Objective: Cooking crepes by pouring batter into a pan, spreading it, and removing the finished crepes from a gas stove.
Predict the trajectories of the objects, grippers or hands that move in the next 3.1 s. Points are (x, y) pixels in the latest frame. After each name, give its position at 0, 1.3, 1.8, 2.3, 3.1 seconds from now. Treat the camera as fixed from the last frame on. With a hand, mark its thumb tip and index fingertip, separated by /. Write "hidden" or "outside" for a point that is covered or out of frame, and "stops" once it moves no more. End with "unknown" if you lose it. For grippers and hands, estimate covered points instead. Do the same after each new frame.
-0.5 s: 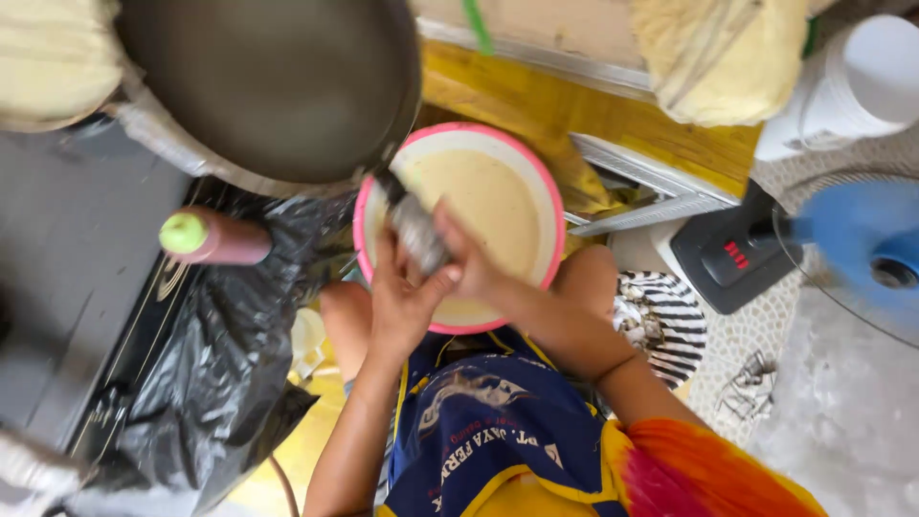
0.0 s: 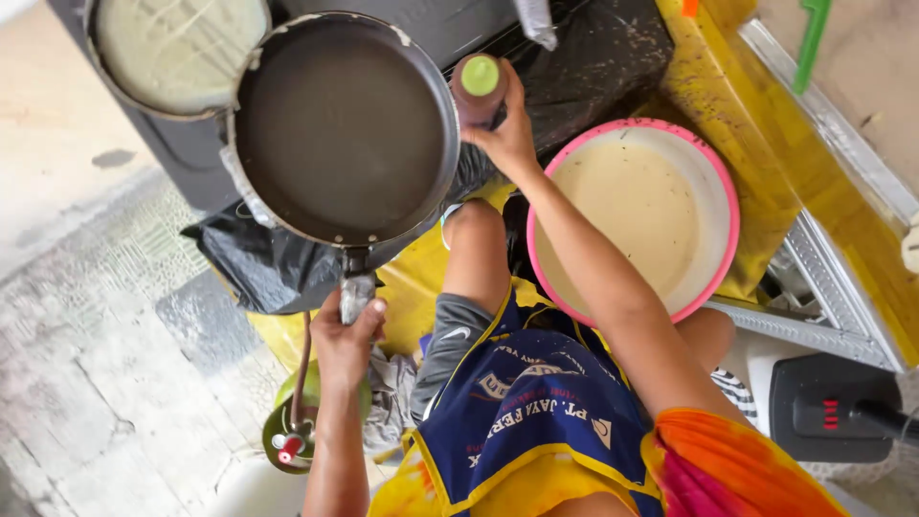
black frying pan with wrapped handle: (345, 132) (656, 230) (311, 135) (559, 167) (627, 213)
pink squeeze bottle with green cap: (480, 90) (777, 280) (507, 102) (471, 82) (471, 82)
ladle with green handle: hidden (681, 333) hidden hidden (709, 269)
left hand: (381, 300)/(370, 309) (570, 314)/(561, 316) (391, 328)/(389, 320) (502, 310)/(482, 301) (552, 281)/(525, 275)
right hand: (460, 136)/(508, 69) (738, 279)/(770, 250) (490, 133)/(533, 74) (628, 307)/(653, 288) (759, 325)/(750, 320)

